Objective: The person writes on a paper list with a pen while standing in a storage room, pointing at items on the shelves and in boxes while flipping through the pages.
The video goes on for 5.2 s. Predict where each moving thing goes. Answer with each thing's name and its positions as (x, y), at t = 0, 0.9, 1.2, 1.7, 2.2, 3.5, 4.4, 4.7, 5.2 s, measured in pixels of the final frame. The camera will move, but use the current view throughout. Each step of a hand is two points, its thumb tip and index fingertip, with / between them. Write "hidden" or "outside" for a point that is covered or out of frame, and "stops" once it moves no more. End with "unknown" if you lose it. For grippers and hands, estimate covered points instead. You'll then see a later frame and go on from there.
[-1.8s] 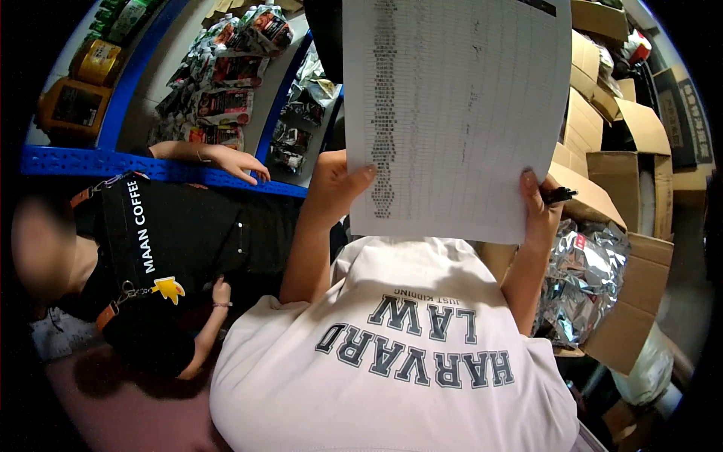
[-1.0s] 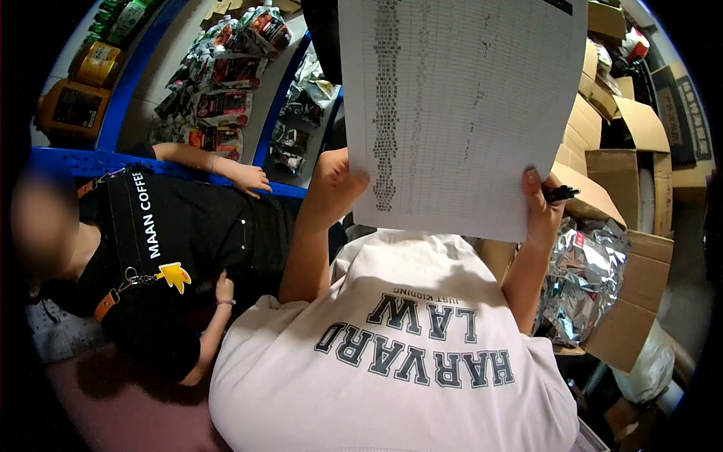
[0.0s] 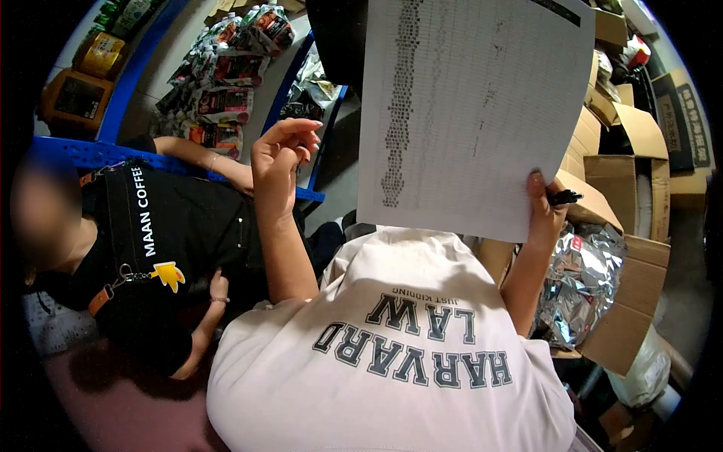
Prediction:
printed paper list: (469, 97) (466, 98) (466, 98) (460, 96) (464, 98) (481, 118) (478, 124) (476, 124) (487, 126)
black pen: (561, 198) (561, 199) (561, 199) (555, 194) (557, 197) (563, 216) (560, 220) (560, 218) (566, 219)
left hand: (298, 149)/(316, 124) (342, 146)/(337, 115) (350, 147)/(350, 121) (355, 155)/(355, 123) (353, 151)/(353, 125) (350, 171)/(340, 168) (293, 400)/(414, 443) (307, 420)/(421, 449) (400, 187)/(364, 132)
right hand: (534, 178)/(530, 168) (532, 179)/(529, 169) (533, 180)/(530, 170) (527, 176)/(524, 165) (528, 179)/(525, 167) (536, 198)/(536, 188) (537, 204)/(536, 193) (534, 201)/(531, 193) (542, 204)/(540, 194)

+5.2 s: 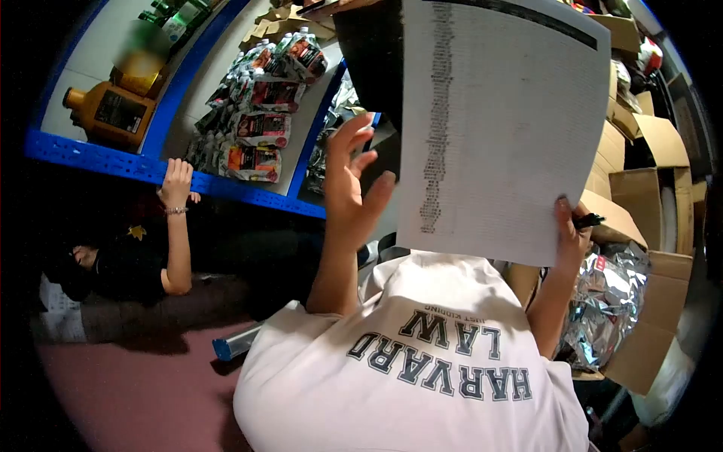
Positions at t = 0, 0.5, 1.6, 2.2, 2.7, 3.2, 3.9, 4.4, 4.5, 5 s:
printed paper list: (498, 127) (476, 170) (474, 141) (473, 164) (472, 170) (460, 164) (454, 162) stops
black pen: (586, 221) (599, 226) (601, 212) (588, 224) (550, 249) (545, 219) (569, 220) (578, 232) (578, 227) (561, 236)
left hand: (397, 172)/(365, 121) (431, 163)/(413, 161) (417, 137)/(410, 138) (411, 161)/(408, 170) (409, 161)/(414, 174) (398, 151)/(408, 166) (394, 149)/(398, 175) stops
right hand: (560, 205)/(558, 196) (622, 231)/(570, 230) (619, 211)/(589, 221) (613, 246)/(605, 231) (584, 242)/(578, 240) (620, 254)/(563, 240) (632, 268)/(590, 257) (630, 288)/(599, 250) (624, 269)/(594, 244) (592, 217)/(588, 227)

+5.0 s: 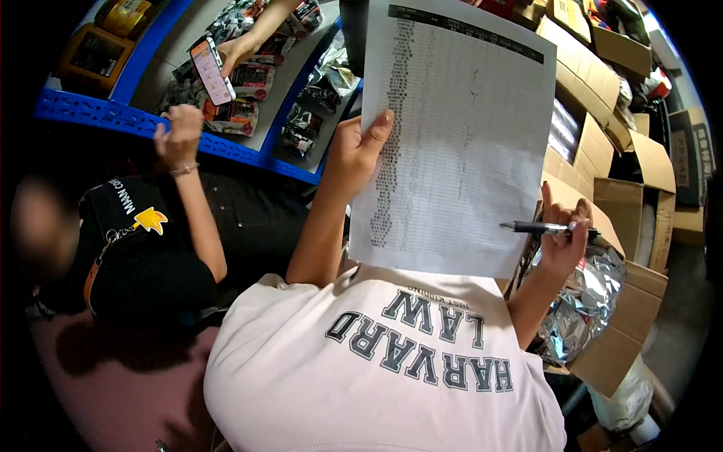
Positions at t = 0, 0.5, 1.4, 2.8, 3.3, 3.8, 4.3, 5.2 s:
printed paper list: (451, 137) (446, 124) (440, 139) (432, 128) (438, 142) (458, 155) (456, 154) (452, 155)
black pen: (549, 228) (546, 205) (537, 216) (539, 200) (530, 231) (533, 260) stops
left hand: (389, 115)/(388, 141) (383, 100)/(389, 126) (382, 119)/(394, 132) (378, 121)/(381, 147) (389, 119)/(377, 148) (414, 126)/(405, 149) (414, 143)/(415, 147) (408, 135)/(412, 146)
right hand: (584, 217)/(577, 226) (576, 196)/(573, 209) (571, 207)/(562, 218) (517, 173)/(512, 182) (513, 200)/(508, 209) (522, 226)/(513, 230) stops

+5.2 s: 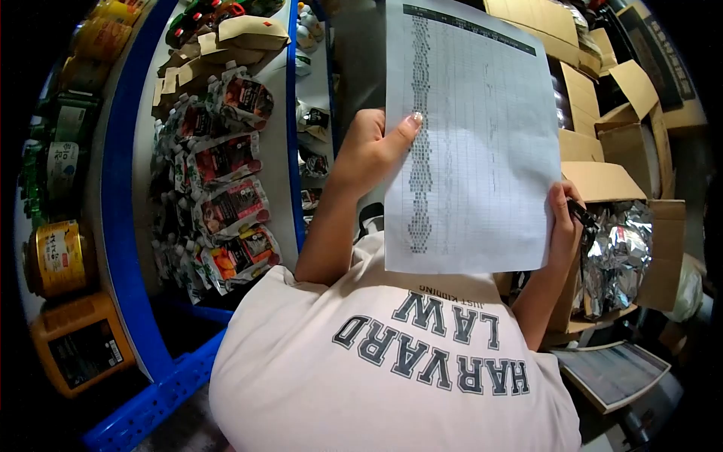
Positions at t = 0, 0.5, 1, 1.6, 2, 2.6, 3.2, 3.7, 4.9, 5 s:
printed paper list: (470, 133) (468, 134) (491, 122) (570, 102) (582, 110) (585, 95) (602, 128) (654, 269) (457, 323) (430, 334)
black pen: (581, 215) (578, 218) (573, 209) (617, 188) (622, 192) (629, 194) (656, 196) (693, 190) (546, 346) (532, 371)
left hand: (419, 121)/(426, 135) (417, 118)/(424, 133) (424, 106)/(422, 127) (531, 113)/(522, 130) (549, 122)/(535, 143) (535, 109)/(525, 118) (528, 113)/(521, 122) (602, 263)/(615, 235) (356, 390)/(350, 382) (335, 377)/(326, 367)
right hand: (558, 185)/(549, 196) (554, 186)/(546, 197) (559, 176)/(552, 187) (611, 164)/(607, 166) (617, 169)/(612, 173) (624, 165)/(616, 172) (651, 163)/(652, 164) (668, 231)/(680, 214) (538, 309)/(531, 306) (529, 342)/(528, 332)

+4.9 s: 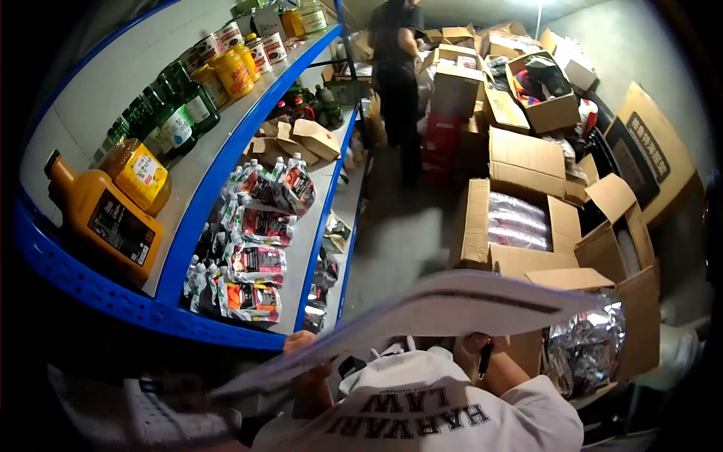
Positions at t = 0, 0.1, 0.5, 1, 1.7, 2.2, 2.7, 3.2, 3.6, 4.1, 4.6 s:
printed paper list: (412, 313) (393, 313) (329, 289) (319, 255) (435, 203) (508, 189) (514, 186) (493, 182) (493, 172) (485, 172) (502, 181)
black pen: (486, 356) (471, 362) (429, 345) (417, 323) (518, 273) (564, 250) (564, 245) (555, 233) (556, 224) (551, 222) (556, 225)
left hand: (331, 352)/(328, 346) (316, 346)/(313, 338) (284, 315)/(287, 310) (275, 281)/(281, 280) (394, 240)/(394, 244) (484, 217)/(479, 224) (494, 213)/(484, 219) (464, 224)/(466, 208) (461, 220)/(465, 200) (448, 218)/(447, 197) (463, 213)/(473, 197)
right hand: (475, 321)/(471, 323) (464, 331)/(463, 327) (406, 316)/(407, 318) (390, 309)/(399, 319) (500, 255)/(492, 255) (553, 234)/(547, 232) (553, 231)/(546, 233) (542, 222)/(534, 222) (542, 214)/(537, 211) (536, 212)/(530, 209) (542, 212)/(536, 214)

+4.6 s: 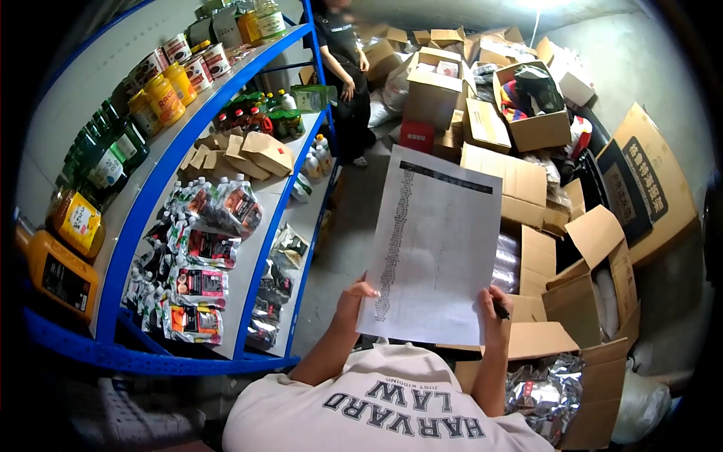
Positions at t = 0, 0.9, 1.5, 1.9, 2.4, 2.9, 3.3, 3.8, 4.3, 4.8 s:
printed paper list: (433, 249) (410, 273) (419, 267) (419, 270) (421, 276) (417, 282) (416, 287) (420, 272) (409, 279) (413, 279)
black pen: (499, 310) (493, 316) (498, 319) (498, 322) (499, 324) (497, 327) (497, 329) (501, 325) (500, 323) (512, 338)
right hand: (483, 292)/(477, 291) (472, 301)/(466, 300) (480, 302)/(474, 300) (478, 304)/(472, 303) (478, 308)/(473, 306) (477, 309)/(472, 315) (476, 314)/(470, 313) (484, 309)/(477, 307) (515, 308)/(491, 290) (501, 309)/(483, 294)

